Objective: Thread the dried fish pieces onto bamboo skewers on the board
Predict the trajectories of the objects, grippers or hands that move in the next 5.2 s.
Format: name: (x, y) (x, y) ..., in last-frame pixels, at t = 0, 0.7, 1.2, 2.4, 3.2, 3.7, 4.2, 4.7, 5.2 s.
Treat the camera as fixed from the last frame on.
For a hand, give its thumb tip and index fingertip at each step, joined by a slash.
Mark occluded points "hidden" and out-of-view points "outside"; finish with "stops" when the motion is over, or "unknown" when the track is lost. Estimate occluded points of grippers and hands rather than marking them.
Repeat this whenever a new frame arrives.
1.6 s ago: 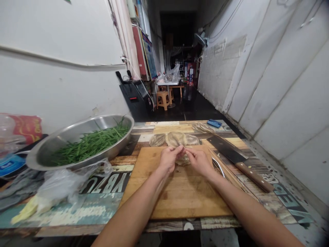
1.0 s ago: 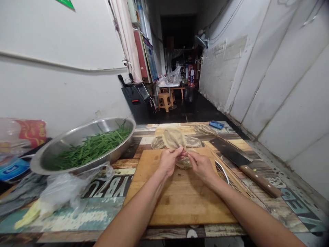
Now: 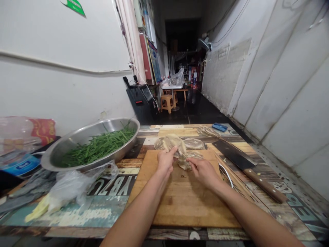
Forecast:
flat dried fish piece: (174, 145) (170, 145) (172, 144) (177, 146) (182, 147) (181, 147) (178, 145) (178, 147) (181, 146)
thin bamboo skewer: (188, 160) (211, 181) (207, 185) (210, 190) (217, 190) (205, 189) (206, 186) (205, 180) (204, 179)
left hand: (180, 145)/(176, 148) (176, 144)/(171, 146) (176, 142)/(173, 143) (181, 147)/(180, 148) (184, 145)/(182, 143) (181, 144)/(180, 143) (177, 145)/(176, 144) (177, 146)/(176, 145) (182, 143)/(180, 143)
right hand: (190, 163)/(185, 163) (189, 160)/(184, 163) (187, 163)/(183, 161) (188, 160)/(189, 165) (191, 156)/(192, 163) (188, 158)/(189, 165) (188, 161)/(186, 166) (189, 159)/(187, 163) (190, 158)/(189, 166)

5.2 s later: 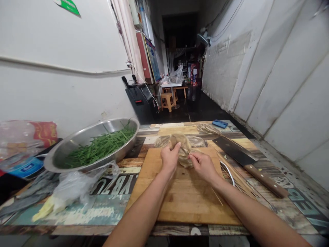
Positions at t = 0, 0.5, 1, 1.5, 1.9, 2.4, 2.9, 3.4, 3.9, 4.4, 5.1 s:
flat dried fish piece: (180, 145) (176, 146) (175, 146) (176, 147) (177, 148) (176, 145) (168, 143) (169, 143) (168, 143) (168, 144) (176, 148)
thin bamboo skewer: (205, 177) (187, 157) (188, 155) (189, 157) (190, 158) (187, 156) (183, 157) (184, 158) (185, 157) (184, 158) (188, 159)
left hand: (181, 142)/(179, 141) (173, 139)/(173, 139) (171, 141)/(172, 139) (173, 143)/(173, 142) (174, 144)/(174, 143) (173, 138)/(176, 138) (167, 139)/(167, 137) (169, 139)/(169, 137) (163, 137)/(164, 136) (167, 139)/(167, 138) (172, 141)/(172, 140)
right hand: (190, 156)/(189, 164) (188, 157)/(185, 162) (189, 157)/(186, 159) (191, 158)/(187, 161) (189, 156)/(188, 161) (187, 154)/(185, 157) (188, 159)/(186, 164) stops

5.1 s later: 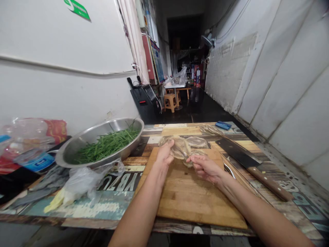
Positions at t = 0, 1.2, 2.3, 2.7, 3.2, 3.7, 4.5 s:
flat dried fish piece: (179, 148) (180, 141) (201, 126) (217, 125) (212, 130) stops
thin bamboo skewer: (191, 159) (191, 154) (206, 140) (227, 134) hidden hidden hidden
flat dried fish piece: (193, 158) (193, 158) (193, 158) (193, 158) (193, 158) (196, 160) (175, 139)
left hand: (175, 141)/(175, 140) (172, 136)/(176, 134) (180, 141)/(182, 141) (185, 149)/(185, 147) (193, 158)/(191, 153) (197, 165)/(192, 151) (182, 146)/(178, 144)
right hand: (190, 158)/(187, 164) (194, 155)/(190, 159) (209, 144)/(204, 144) (226, 133)/(224, 136) (236, 165)/(236, 168) (240, 169)/(238, 170) (202, 147)/(200, 148)

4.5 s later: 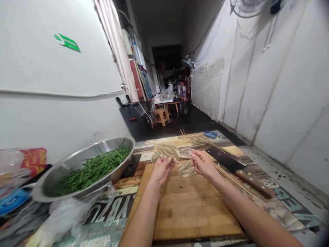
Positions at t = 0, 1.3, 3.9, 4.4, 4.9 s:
flat dried fish piece: (167, 152) (158, 150) (166, 152) (164, 152) (165, 158)
thin bamboo skewer: (191, 152) (188, 175) (192, 176) (189, 173) (189, 172)
left hand: (174, 158)/(170, 157) (163, 152)/(159, 153) (171, 154)/(167, 153) (167, 153)/(165, 153) (167, 158)/(165, 157)
right hand: (191, 157)/(190, 158) (186, 173)/(179, 170) (186, 168)/(182, 172) (185, 171)/(182, 172) (183, 172)/(181, 174)

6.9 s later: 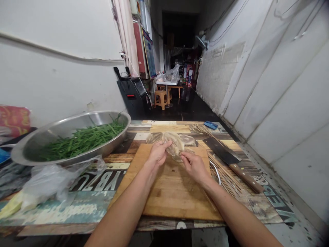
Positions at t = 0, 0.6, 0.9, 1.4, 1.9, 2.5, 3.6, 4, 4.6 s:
thin bamboo skewer: (203, 188) (203, 184) (204, 184) (202, 185) (200, 181) (186, 160) (180, 159) (181, 158) (182, 157)
left hand: (174, 141)/(172, 139) (174, 141)/(171, 139) (174, 141)/(173, 141) (173, 142)/(175, 145) (175, 143)/(177, 142) (170, 141)/(169, 140) (165, 134)/(163, 134) unknown

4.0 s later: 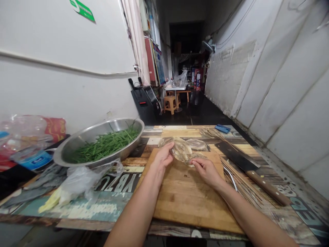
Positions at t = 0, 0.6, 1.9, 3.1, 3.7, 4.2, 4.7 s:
flat dried fish piece: (182, 148) (184, 148) (183, 149) (175, 146) (182, 142) (175, 141) (174, 142)
thin bamboo skewer: (193, 163) (194, 162) (193, 163) (189, 160) (192, 160) (189, 161) (187, 159)

